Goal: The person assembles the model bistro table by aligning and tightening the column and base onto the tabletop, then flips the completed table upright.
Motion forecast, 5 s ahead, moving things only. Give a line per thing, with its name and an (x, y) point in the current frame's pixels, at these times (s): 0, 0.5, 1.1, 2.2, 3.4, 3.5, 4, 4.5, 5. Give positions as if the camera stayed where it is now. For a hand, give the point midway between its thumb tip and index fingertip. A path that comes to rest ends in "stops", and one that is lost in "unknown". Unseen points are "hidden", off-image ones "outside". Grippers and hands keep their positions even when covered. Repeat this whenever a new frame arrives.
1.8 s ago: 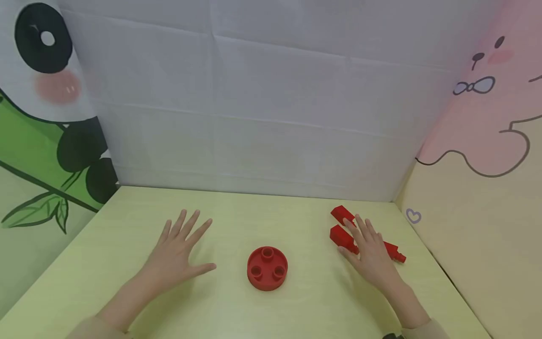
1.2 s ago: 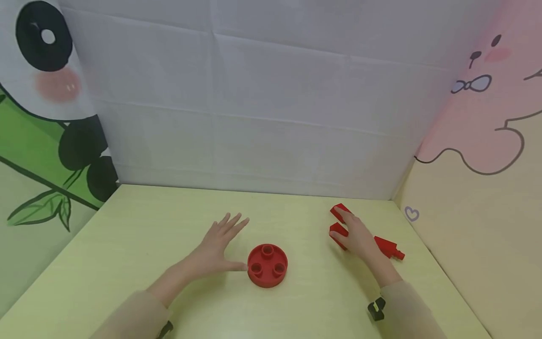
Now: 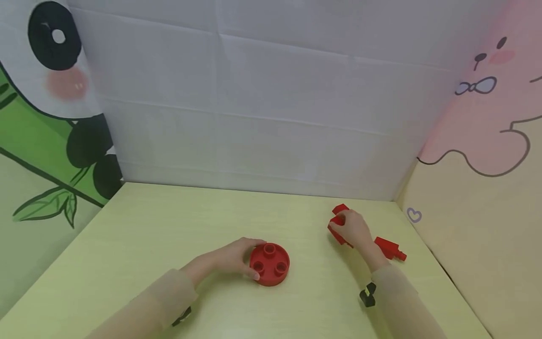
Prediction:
red table leg with threaded tip: (338, 231) (332, 219) (314, 218) (287, 254) (284, 262) stops
right hand: (326, 219) (324, 206) (313, 210) (287, 247) (275, 261) (274, 261) stops

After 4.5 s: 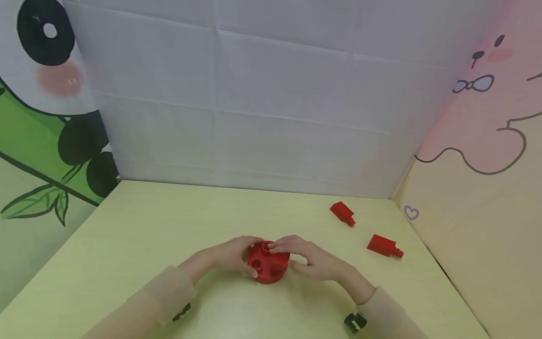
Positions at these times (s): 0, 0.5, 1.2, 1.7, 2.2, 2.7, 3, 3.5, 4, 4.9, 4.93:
right hand: (272, 256) (269, 257) (265, 244) (268, 237) (269, 250) (269, 249) (272, 247) (274, 247) (275, 245) (277, 251) (277, 251)

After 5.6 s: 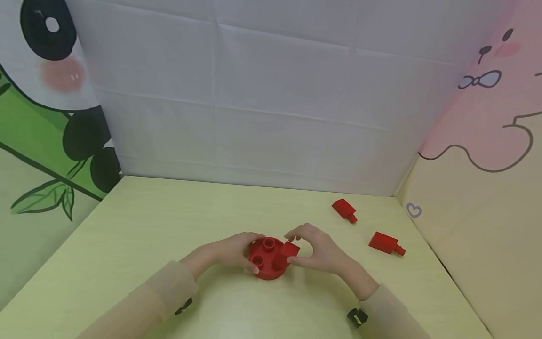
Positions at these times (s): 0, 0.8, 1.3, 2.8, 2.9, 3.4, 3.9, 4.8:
red table leg with threaded tip: (287, 254) (287, 256) (287, 255) (287, 253) (287, 253) (286, 251) (279, 250) (269, 251)
red table leg with threaded tip: (386, 243) (386, 243) (386, 243) (382, 240) (382, 240) (378, 231) (364, 219) (319, 219)
left hand: (256, 253) (256, 254) (256, 252) (285, 249) (285, 249) (282, 249) (276, 249) (260, 246)
right hand: (279, 250) (281, 254) (284, 252) (366, 237) (367, 237) (365, 222) (354, 208) (315, 213)

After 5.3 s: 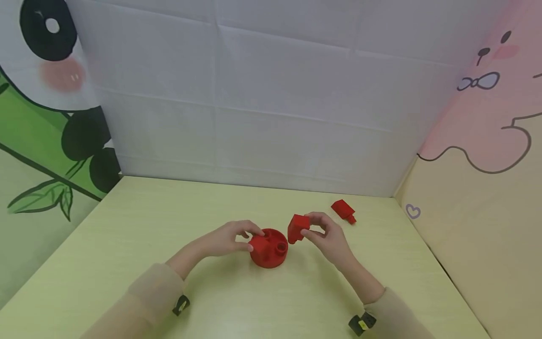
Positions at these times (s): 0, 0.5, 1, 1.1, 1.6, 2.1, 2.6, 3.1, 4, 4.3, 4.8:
red table leg with threaded tip: (260, 247) (258, 241) (257, 236) stops
red table leg with threaded tip: (297, 228) (285, 235) (283, 236) (283, 236) (283, 235) (282, 234) (282, 233) (280, 233) (281, 234) (285, 233) (287, 234)
left hand: (252, 240) (250, 234) stops
right hand: (296, 224) (284, 230) (281, 234) (280, 234) (279, 235) (272, 230) (271, 231) (272, 226) (270, 229) (274, 228) (277, 231)

